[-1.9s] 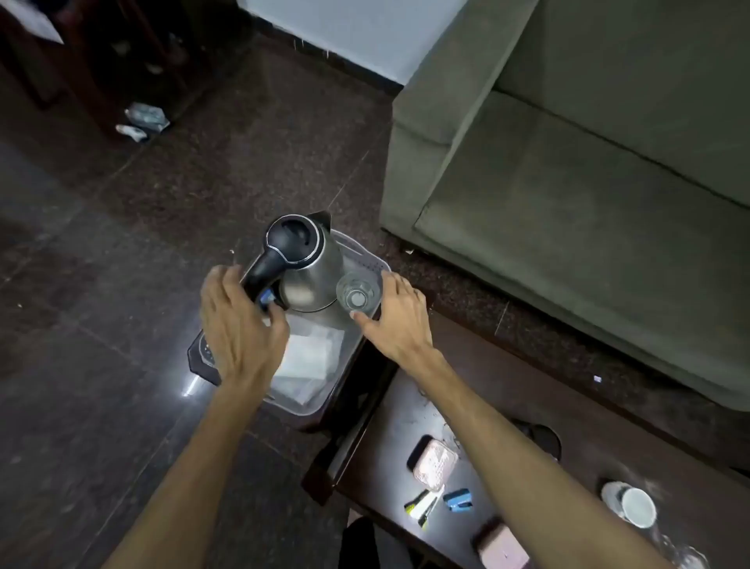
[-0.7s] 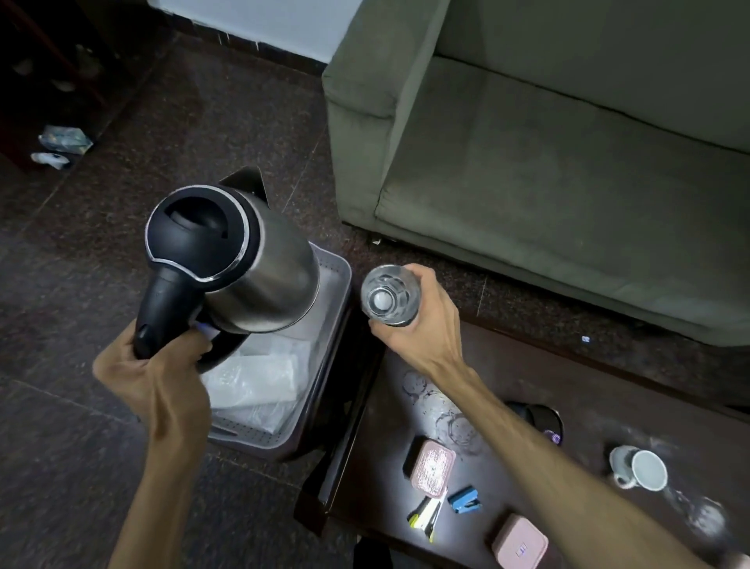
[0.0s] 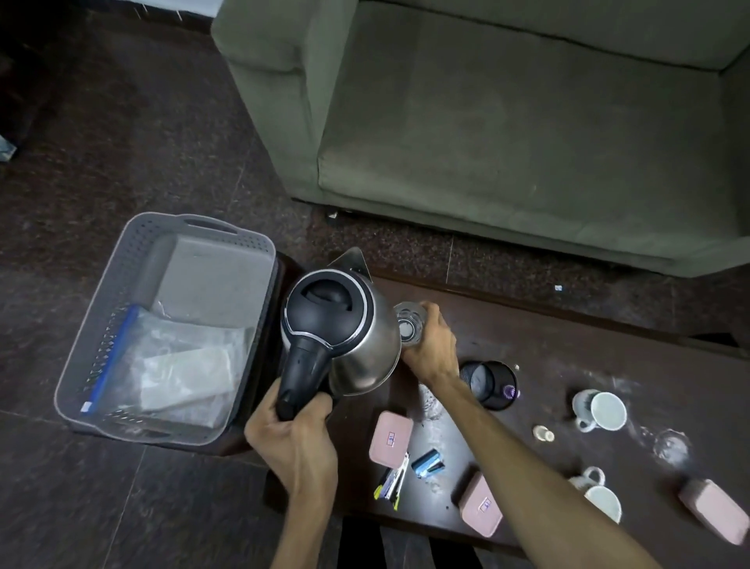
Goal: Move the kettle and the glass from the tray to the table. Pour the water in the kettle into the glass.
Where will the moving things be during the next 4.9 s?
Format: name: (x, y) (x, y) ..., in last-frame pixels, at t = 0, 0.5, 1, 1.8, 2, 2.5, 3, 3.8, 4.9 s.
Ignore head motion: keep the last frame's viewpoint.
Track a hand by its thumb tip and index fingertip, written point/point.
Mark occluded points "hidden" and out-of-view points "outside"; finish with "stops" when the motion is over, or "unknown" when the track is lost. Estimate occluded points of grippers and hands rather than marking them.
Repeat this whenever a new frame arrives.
steel kettle with black handle: (340, 328) (393, 365) (428, 403) (466, 438) (477, 432) (460, 416) (472, 423) (474, 411) (476, 416)
left hand: (326, 402)/(315, 400) (394, 435)/(384, 440) (457, 463)/(455, 464) (537, 504)/(522, 488) (556, 502)/(532, 480) (493, 452)/(480, 441) (430, 383)/(414, 375) (430, 369)/(438, 374) (428, 367)/(435, 375)
right hand: (391, 337)/(419, 309) (450, 375)/(440, 374) (458, 456)/(444, 491) (518, 465)/(506, 488) (523, 446)/(514, 475) (492, 405)/(496, 448) (501, 365)/(489, 402) (488, 339)/(482, 377) (483, 334)/(481, 372)

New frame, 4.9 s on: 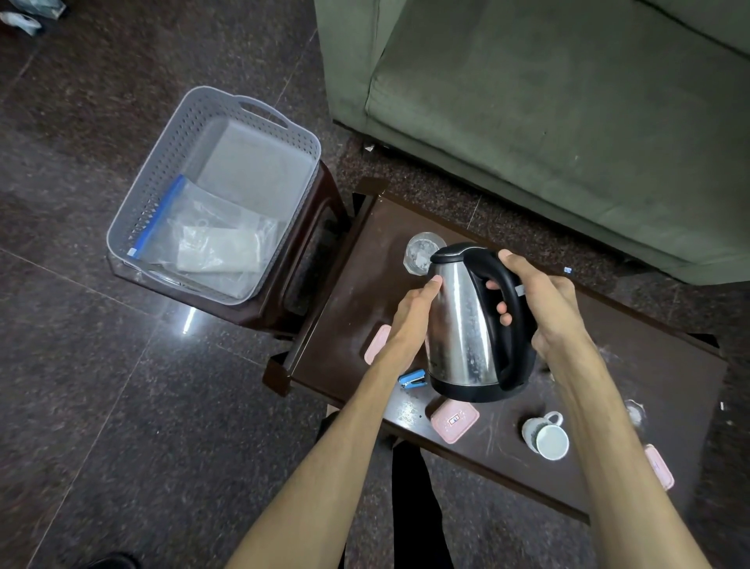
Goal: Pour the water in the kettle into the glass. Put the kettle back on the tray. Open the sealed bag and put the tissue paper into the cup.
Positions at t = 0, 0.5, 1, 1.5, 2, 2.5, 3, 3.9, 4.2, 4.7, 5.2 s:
steel kettle with black handle: (472, 323) (474, 323) (482, 319) (436, 232) (232, 106) (205, 126) (222, 139) (220, 146) stops
clear bag with blue zipper: (207, 239) (207, 239) (207, 239) (207, 239) (207, 239) (207, 239) (207, 239) (178, 224) (181, 214) (356, 261) (570, 390)
white folded tissue paper: (219, 250) (219, 250) (219, 250) (219, 250) (219, 250) (219, 250) (219, 250) (196, 237) hidden hidden hidden
left hand: (440, 277)/(441, 293) (446, 280)/(444, 296) (447, 279)/(442, 288) (401, 213)/(385, 197) (183, 52)/(191, 67) (159, 89)/(165, 94) (177, 142)/(166, 132) (121, 228)/(128, 221) (164, 240)/(169, 228) (335, 251)/(338, 229) (608, 295)/(610, 253)
right hand: (498, 251)/(487, 284) (508, 258)/(494, 284) (544, 268)/(529, 304) (510, 202)/(504, 264) (272, 65)/(291, 137) (225, 85)/(261, 146) (250, 99)/(277, 157) (243, 204)/(247, 187) (203, 223)/(193, 149) (372, 248)/(361, 235) (593, 346)/(620, 360)

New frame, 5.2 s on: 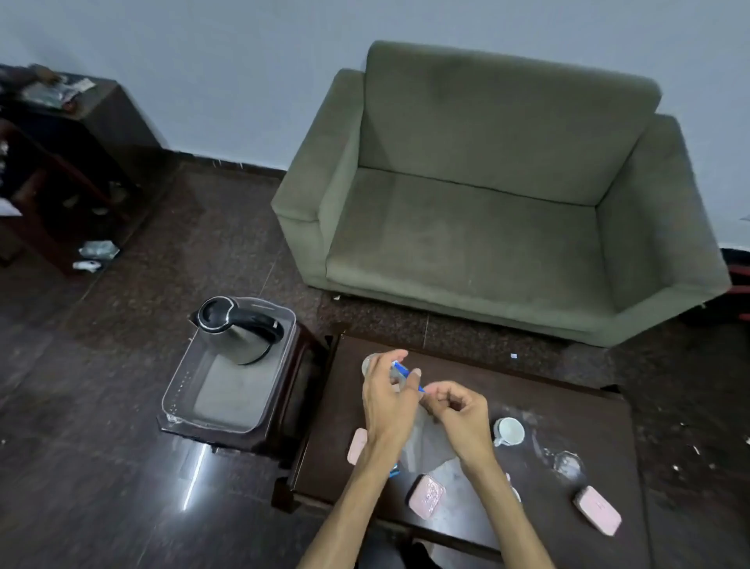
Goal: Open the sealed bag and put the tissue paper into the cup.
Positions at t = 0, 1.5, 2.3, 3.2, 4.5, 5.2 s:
clear bag with blue zipper: (420, 422) (539, 377) (549, 372) (520, 385) (444, 363) (404, 368)
white folded tissue paper: hidden hidden (544, 375) (520, 374) (512, 373) (436, 396)
left hand: (415, 372)/(408, 354) (533, 355)/(544, 357) (520, 346)/(544, 343) (515, 368)/(522, 356) (419, 350)/(421, 339) (388, 360)/(388, 352)
right hand: (418, 397)/(421, 399) (578, 359)/(558, 357) (596, 372)/(594, 371) (519, 375)/(522, 376) (545, 382)/(534, 367) (453, 392)/(446, 387)

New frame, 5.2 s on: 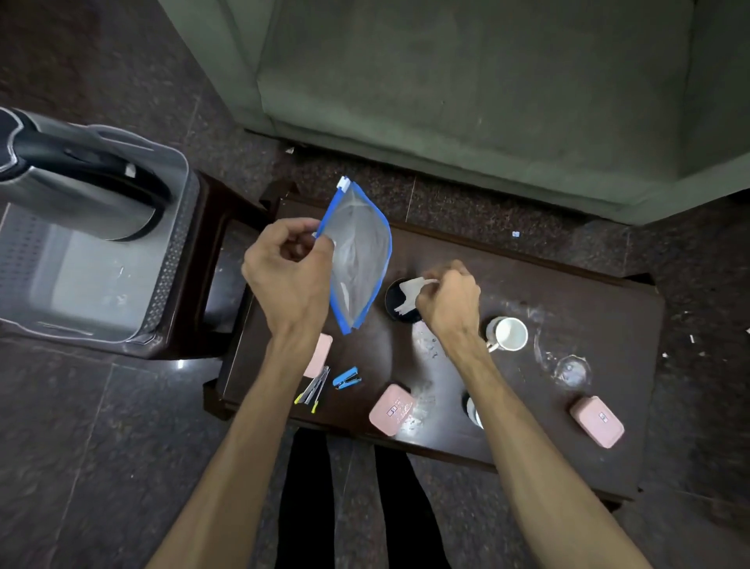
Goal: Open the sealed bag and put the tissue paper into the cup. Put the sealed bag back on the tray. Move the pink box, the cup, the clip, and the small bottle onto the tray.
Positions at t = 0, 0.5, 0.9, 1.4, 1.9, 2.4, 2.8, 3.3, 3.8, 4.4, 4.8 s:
clear bag with blue zipper: (355, 256) (353, 272) (283, 233) (204, 236) (134, 285) (116, 291) (116, 287) (93, 284) stops
small pink box: (319, 354) (319, 354) (319, 354) (319, 354) (319, 354) (319, 354) (319, 354) (319, 354) (310, 349) (315, 351) (220, 318)
small pink box: (391, 409) (391, 409) (391, 409) (391, 409) (391, 409) (391, 409) (391, 409) (391, 409) (386, 407) (389, 399) (274, 311)
left hand: (323, 242)/(323, 227) (307, 258)/(306, 242) (173, 170)/(170, 186) (90, 251)/(88, 233) (8, 292)/(1, 269) (16, 257)/(17, 241) (71, 287)/(64, 274) (81, 297)/(78, 290) (299, 354)/(289, 341) (296, 359)/(297, 351) (214, 340)/(191, 322)
right hand: (437, 290)/(426, 281) (392, 281)/(407, 239) (271, 280)/(256, 261) (193, 234)/(190, 215) (136, 255)/(112, 247) (121, 273)/(127, 258) (106, 297)/(97, 276) (140, 290)/(139, 290) (390, 386)/(407, 380) (399, 394)/(403, 386) (281, 300)/(270, 284)

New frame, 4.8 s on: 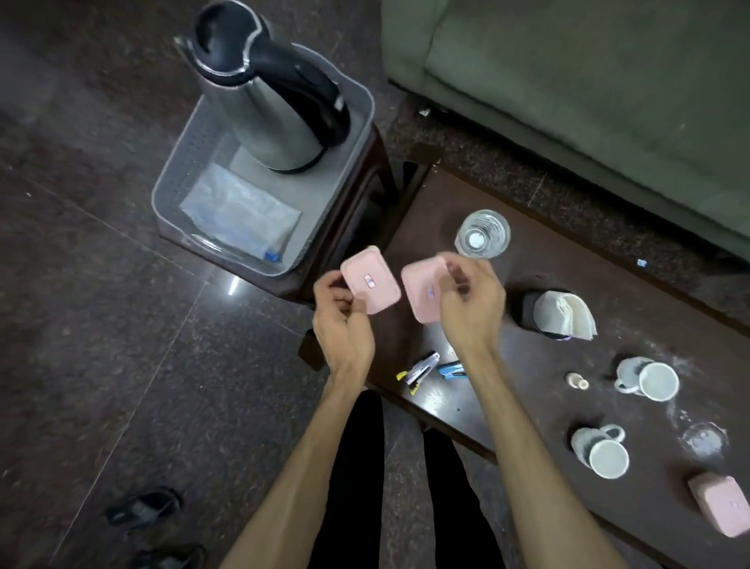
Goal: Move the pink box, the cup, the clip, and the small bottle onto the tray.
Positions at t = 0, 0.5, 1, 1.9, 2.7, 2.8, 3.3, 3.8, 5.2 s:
small pink box: (370, 279) (249, 225) (270, 242) stops
small pink box: (427, 287) (281, 197) (283, 209) stops
white mug: (649, 379) (649, 379) (649, 379) (649, 379) (655, 378) (653, 380) (660, 403) (665, 398) (207, 157)
white mug: (601, 453) (601, 453) (601, 453) (601, 453) (606, 455) (612, 463) (633, 457) (621, 444) (184, 200)
left hand: (360, 300)/(343, 275) (232, 242)/(215, 215) (248, 258)/(235, 251) (510, 392)/(514, 387) (636, 395)/(636, 390) (624, 393)/(627, 390) (628, 467)/(626, 452) (630, 477)/(622, 473) (198, 197)/(195, 217)
right hand: (444, 280)/(437, 259) (289, 179)/(272, 176) (295, 198)/(276, 181) (541, 368)/(542, 359) (621, 465)/(622, 456) (629, 463)/(626, 449) (662, 449)/(671, 428) (653, 417)/(652, 407) (230, 179)/(236, 187)

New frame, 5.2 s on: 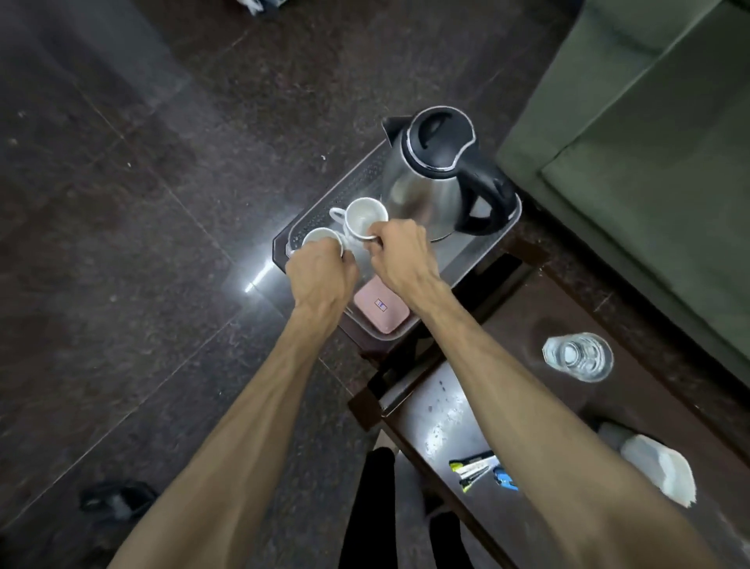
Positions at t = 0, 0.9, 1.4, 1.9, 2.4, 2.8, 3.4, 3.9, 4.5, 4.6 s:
small pink box: outside outside outside outside outside outside (557, 411) (380, 254) (366, 252) (367, 253)
left hand: (342, 249)/(331, 265) (360, 251)/(342, 246) (549, 470)/(542, 466) outside outside outside (550, 440)/(547, 430) (367, 267)/(362, 272) (357, 276)/(358, 287) (359, 272)/(355, 287)
right hand: (379, 244)/(379, 250) (413, 265)/(406, 254) (564, 452)/(564, 443) outside outside outside (554, 444)/(587, 405) (397, 279)/(386, 232) (379, 266)/(383, 222) (382, 263)/(387, 235)

